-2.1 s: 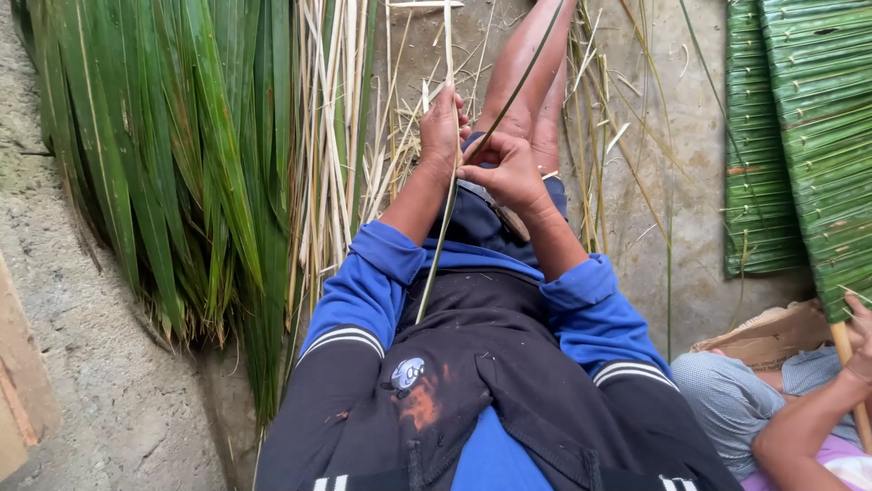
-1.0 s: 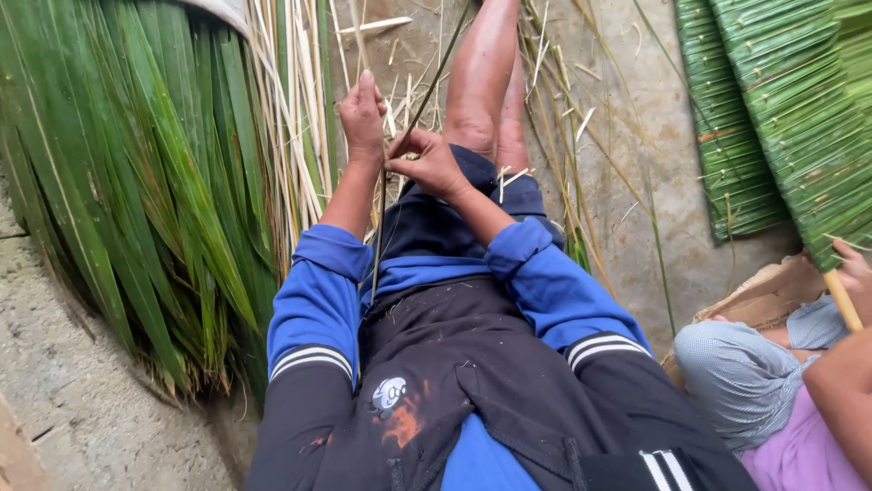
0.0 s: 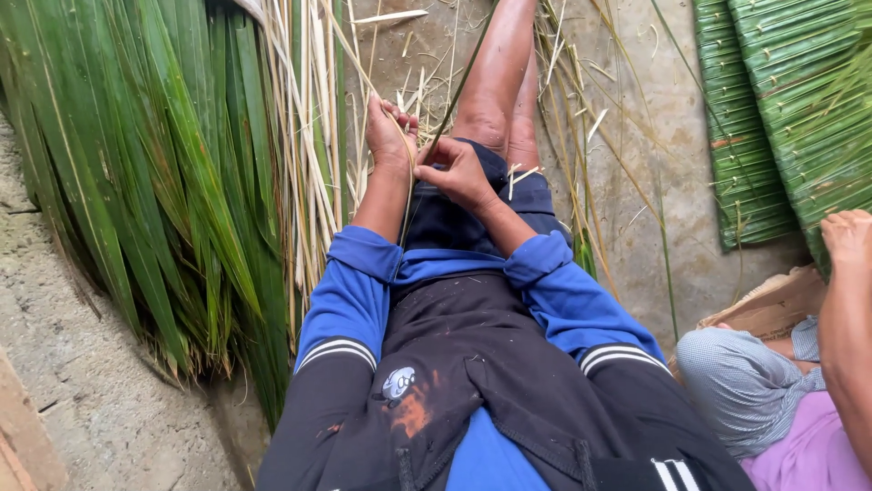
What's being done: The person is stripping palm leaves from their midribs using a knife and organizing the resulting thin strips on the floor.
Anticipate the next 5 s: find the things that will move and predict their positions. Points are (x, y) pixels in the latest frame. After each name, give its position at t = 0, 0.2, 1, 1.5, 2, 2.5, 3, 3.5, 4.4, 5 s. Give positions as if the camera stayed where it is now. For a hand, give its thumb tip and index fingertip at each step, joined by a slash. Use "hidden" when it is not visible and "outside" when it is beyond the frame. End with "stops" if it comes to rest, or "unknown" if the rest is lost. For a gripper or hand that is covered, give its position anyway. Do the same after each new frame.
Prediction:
curved knife with wooden handle: (485, 211) (485, 211) (485, 211) (485, 211) (485, 211) (485, 211) (485, 211) (485, 211) (455, 210) (483, 201)
thin pale strip: (369, 85) (360, 86) (389, 113) (392, 110) (359, 110) (299, 106) hidden hidden hidden hidden
thin dark green strip: (470, 65) (480, 77) (477, 76) (476, 82) (486, 95) (531, 55) (618, 43) hidden hidden hidden
left hand: (369, 90)/(384, 108) (360, 93)/(376, 107) (396, 144)/(410, 168) (392, 147)/(410, 167) (361, 150)/(380, 171) (310, 145)/(320, 160) (316, 192)/(305, 172) (353, 199)/(351, 184) (295, 248)/(284, 241) (335, 220)/(330, 219)
right hand: (412, 174)/(416, 160) (414, 200)/(415, 187) (422, 213)/(424, 197) (424, 224)/(420, 224) (429, 241)/(425, 243) (492, 172)/(490, 176) (639, 145)/(643, 133) (540, 168)/(540, 155) (471, 217)/(484, 182) (503, 202)/(504, 183)

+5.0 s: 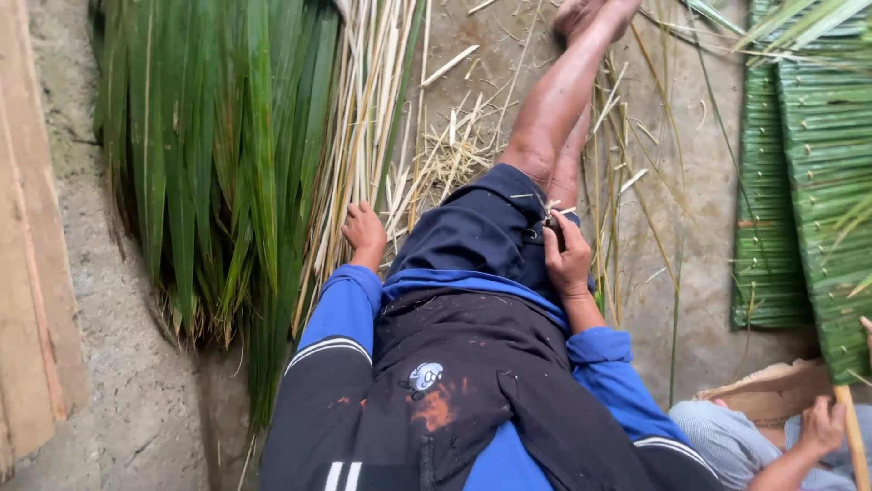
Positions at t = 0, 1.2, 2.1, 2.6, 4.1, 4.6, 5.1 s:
curved knife with wooden handle: (548, 218) (549, 215) (547, 213) (544, 211) (550, 208) (556, 211) (564, 205)
long thick green stalk: (402, 89) (402, 89) (402, 89) (402, 89) (416, 68) (420, 65) (354, 185)
left hand: (368, 211)/(364, 209) (382, 221)/(371, 214) (357, 227)/(358, 219) (343, 225)/(344, 215) (390, 176)/(383, 186) (399, 108)/(391, 144) (352, 118)/(352, 172)

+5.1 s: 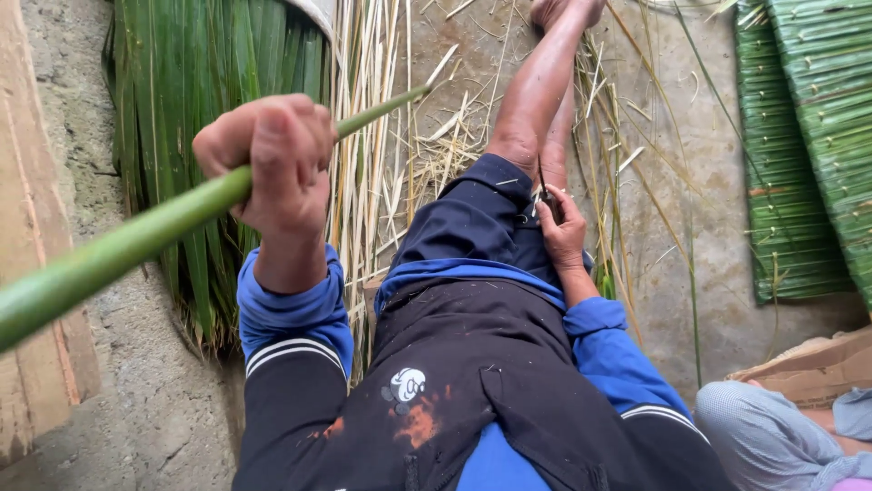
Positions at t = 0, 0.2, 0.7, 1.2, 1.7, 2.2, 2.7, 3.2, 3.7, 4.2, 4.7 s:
curved knife with wooden handle: (544, 191) (558, 190) (574, 161) (537, 105) (527, 76) (513, 72) (497, 66) (530, 57) (477, 83) (462, 111) (467, 106)
long thick green stalk: (252, 180) (279, 182) (343, 282) (324, 327) (357, 278) (382, 250) (342, 289) (368, 267) (336, 271) (358, 292) (385, 262)
left hand: (280, 123)/(296, 176) (265, 149)/(291, 199) (357, 256)/(378, 279) (388, 305)/(411, 306) (426, 239)/(411, 198) (400, 273)/(393, 246) (370, 329)/(379, 309) (383, 305)/(395, 285) (355, 403)/(350, 409) (369, 235)/(360, 216) (454, 84)/(471, 78)
right hand: (540, 207)/(545, 188) (546, 202)/(552, 191) (568, 150)/(556, 160) (526, 99)/(501, 81) (499, 71)/(507, 59) (490, 82)/(489, 82) (476, 73)/(474, 80) (513, 52)/(511, 57) (454, 87)/(455, 93) (439, 114)/(434, 105) (470, 117)/(460, 108)

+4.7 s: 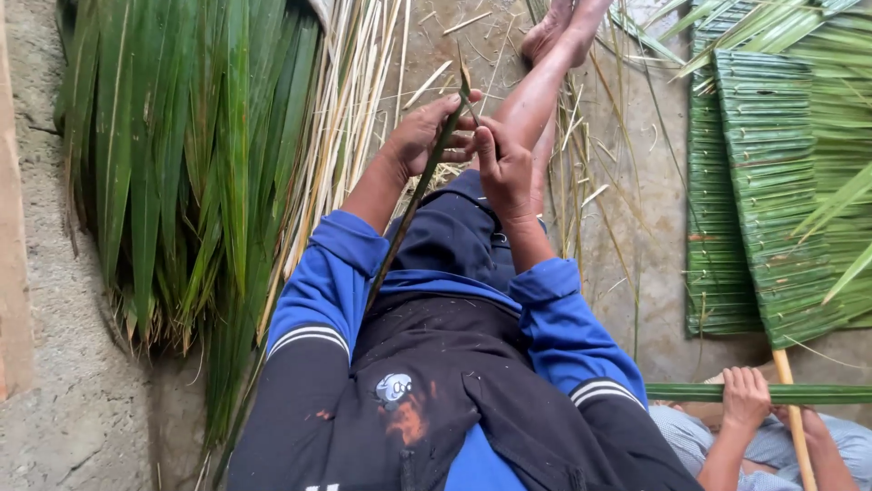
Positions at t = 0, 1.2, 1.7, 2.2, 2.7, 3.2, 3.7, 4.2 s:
curved knife with wooden handle: (476, 120) (455, 120) (456, 126) (465, 121) (446, 120) (460, 124) (459, 125) (458, 131)
long thick green stalk: (388, 259) (454, 106) (452, 113) (459, 108) (406, 188) (446, 110) (454, 111) (457, 115)
left hand: (459, 98)/(474, 94) (450, 127)/(453, 140) (448, 133)/(451, 143) (453, 128)/(457, 132) (438, 128)/(437, 124) (443, 121)/(443, 120) (443, 122)/(453, 137) (445, 133)/(450, 144)
right hand: (477, 130)/(467, 121) (456, 131)/(479, 124) (455, 135)/(477, 127) (460, 130)/(480, 126) (452, 121)/(470, 132) (446, 142)/(465, 132) (455, 131)/(461, 131) (460, 137)/(462, 131)

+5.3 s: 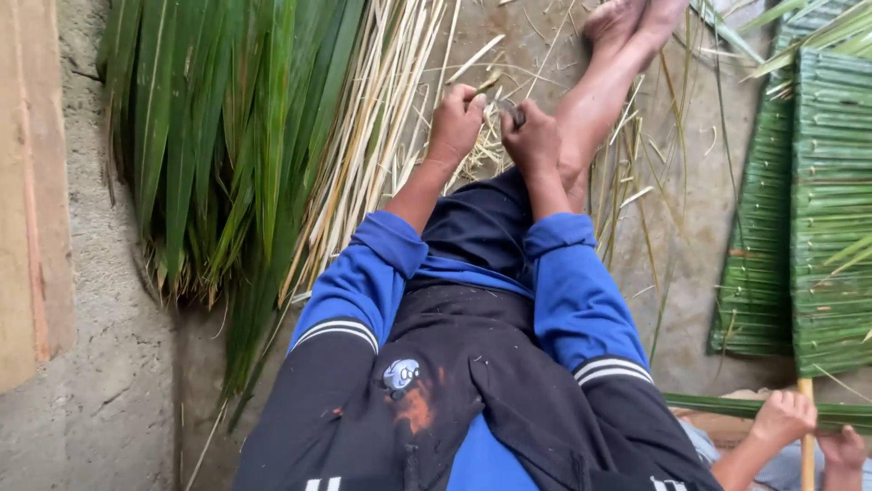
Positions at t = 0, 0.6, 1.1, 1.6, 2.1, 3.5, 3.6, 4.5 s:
curved knife with wooden handle: (512, 112) (502, 110) (498, 114) (498, 126) (537, 126) (503, 130) (493, 123) (524, 149)
long thick green stalk: (481, 93) (495, 102) (491, 107) (488, 116) (448, 193) (423, 250) (418, 249) (513, 132)
left hand: (478, 100)/(480, 100) (493, 112)/(489, 109) (489, 116)/(486, 113) (489, 120)/(487, 125) (495, 107)/(507, 128) (496, 131)/(501, 148) (487, 125)/(494, 137) (512, 143)/(516, 153)
right hand: (507, 115)/(516, 120) (495, 111)/(504, 118) (491, 115)/(500, 122) (490, 132)/(495, 135) (537, 136)/(542, 147) (502, 137)/(524, 148) (494, 131)/(517, 145) (530, 159)/(542, 175)

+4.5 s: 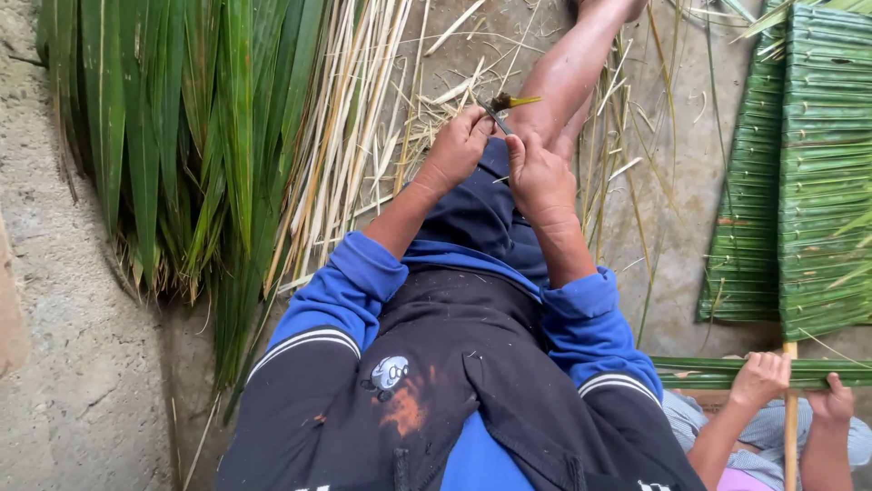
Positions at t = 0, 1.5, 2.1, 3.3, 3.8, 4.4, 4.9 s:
curved knife with wooden handle: (503, 127) (498, 105) (491, 104) (491, 107) (513, 118) (503, 120) (498, 110)
long thick green stalk: (490, 109) (490, 96) (489, 93) (482, 87) (421, 219) (415, 222) (485, 95)
left hand: (490, 121)/(495, 131) (489, 111)/(487, 106) (484, 106)/(478, 109) (481, 101)/(475, 108) (487, 108)/(492, 138) (474, 111)/(478, 144) (479, 105)/(488, 115)
right hand: (509, 137)/(523, 154) (507, 117)/(512, 134) (502, 115)/(503, 140) (498, 116)/(515, 137) (516, 127)/(541, 138) (508, 132)/(534, 132) (507, 118)/(532, 134)

